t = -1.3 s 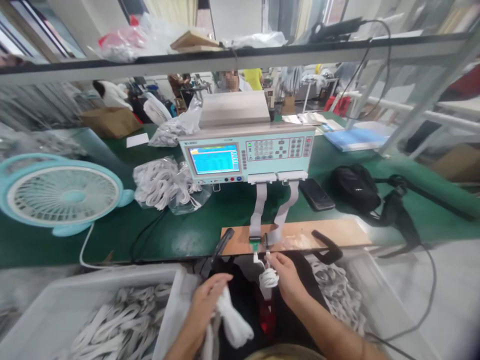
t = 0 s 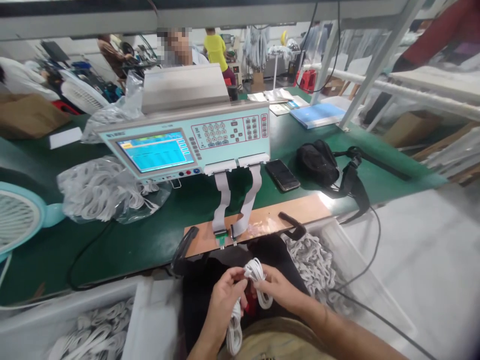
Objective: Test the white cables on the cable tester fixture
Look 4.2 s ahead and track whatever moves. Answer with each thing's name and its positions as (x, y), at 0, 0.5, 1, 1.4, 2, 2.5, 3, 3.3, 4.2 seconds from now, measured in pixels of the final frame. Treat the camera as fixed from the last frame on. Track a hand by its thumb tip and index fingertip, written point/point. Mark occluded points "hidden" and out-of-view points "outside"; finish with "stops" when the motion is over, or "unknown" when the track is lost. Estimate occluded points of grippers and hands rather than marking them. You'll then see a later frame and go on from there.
coiled white cable: (258, 280) (242, 292) (240, 296) (238, 268) (239, 269) (236, 269) (236, 268) (235, 270) (276, 280)
coiled white cable: (234, 330) (231, 318) (234, 317) (228, 299) (216, 299) (222, 290) (226, 287) (222, 288) (235, 307)
left hand: (246, 279)/(245, 271) (237, 274)/(238, 274) (238, 273)/(240, 274) (230, 260)/(232, 262) (227, 260)/(231, 267) (224, 254)/(226, 266) (225, 253)/(229, 262) (224, 249)/(229, 259) (221, 258)/(232, 266)
right hand: (255, 285)/(250, 280) (255, 281)/(252, 291) (243, 276)/(242, 282) (235, 251)/(236, 258) (231, 248)/(236, 258) (231, 246)/(234, 256) (229, 248)/(233, 256) (230, 247)/(232, 256) (265, 258)/(272, 266)

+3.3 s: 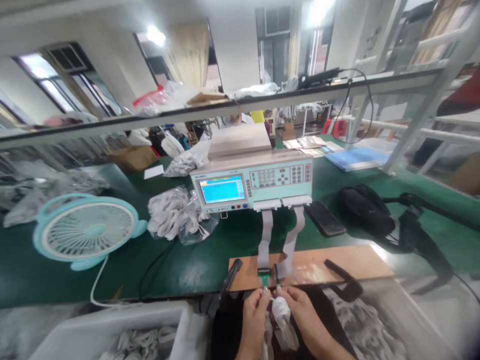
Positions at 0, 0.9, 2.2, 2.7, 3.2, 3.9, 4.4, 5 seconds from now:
coiled white cable: (282, 318) (331, 347) hidden hidden hidden hidden hidden hidden
coiled white cable: (267, 338) outside (289, 341) (286, 333) (284, 327) (284, 323) (275, 320) (275, 314)
left hand: (270, 289)/(272, 304) (267, 300)/(277, 313) (285, 328)/(282, 328) (283, 323)/(280, 324) (274, 309)/(280, 313) (272, 301)/(277, 312) (268, 294)/(270, 305) (267, 291)/(272, 304)
right hand: (278, 288)/(277, 300) (314, 312)/(323, 326) (285, 305)/(285, 308) (280, 298)/(283, 303) (277, 292)/(282, 300) (277, 289)/(279, 301) stops

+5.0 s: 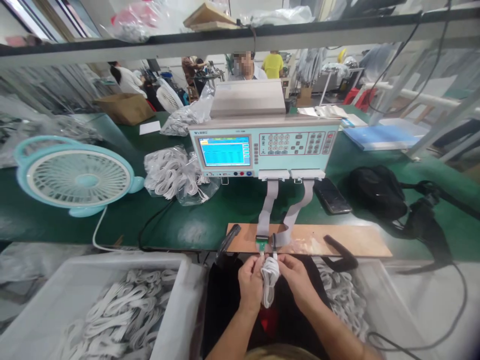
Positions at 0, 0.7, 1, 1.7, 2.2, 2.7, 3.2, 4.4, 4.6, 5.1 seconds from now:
coiled white cable: (269, 278) hidden hidden (263, 277) (269, 282) (324, 318) hidden hidden hidden hidden
coiled white cable: hidden hidden hidden hidden (261, 306) (275, 325) (292, 309) (278, 290) (276, 284) (278, 282)
coiled white cable: hidden hidden hidden hidden (251, 328) (264, 353) hidden (266, 330) (262, 322) (254, 308)
left hand: (263, 258)/(267, 268) (127, 325)/(132, 317) outside unknown

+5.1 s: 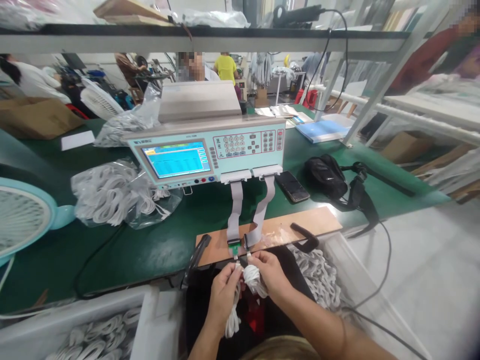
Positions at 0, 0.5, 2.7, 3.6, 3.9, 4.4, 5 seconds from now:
coiled white cable: (233, 315) (242, 310) (260, 290) (260, 306) (251, 288) (248, 301) (245, 292)
left hand: (242, 267)/(243, 275) (240, 264)/(243, 269) (248, 271)/(257, 280) (257, 300)/(256, 288) (248, 292)/(242, 277) (252, 304)/(251, 282) (250, 296)/(246, 275)
right hand: (248, 256)/(252, 263) (248, 256)/(251, 265) (256, 285)/(253, 282) (278, 268)/(269, 277) (261, 275)/(262, 279) (257, 294)/(253, 296) (255, 290)/(252, 293)

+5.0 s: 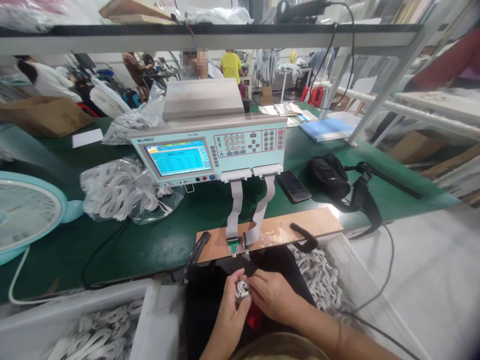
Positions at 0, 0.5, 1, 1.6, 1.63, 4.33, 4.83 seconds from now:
coiled white cable: (241, 290) (248, 283) (250, 281) (246, 280) (246, 280) hidden hidden
left hand: (247, 294)/(243, 273) (246, 268)/(247, 270) (242, 267)/(246, 268) (237, 261)/(242, 268) (237, 261)/(242, 267) outside unknown
right hand: (252, 289)/(249, 291) (252, 261)/(251, 268) (248, 259)/(250, 267) stops

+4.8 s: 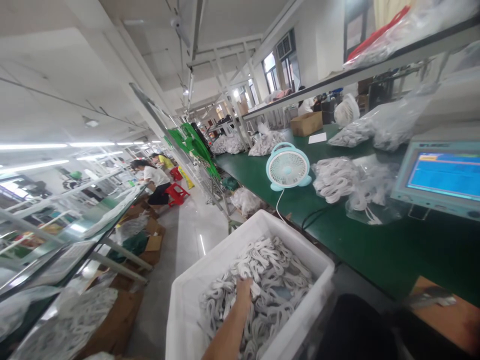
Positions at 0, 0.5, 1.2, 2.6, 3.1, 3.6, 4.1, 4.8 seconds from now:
coiled white cable: hidden (383, 338) outside outside outside outside outside outside

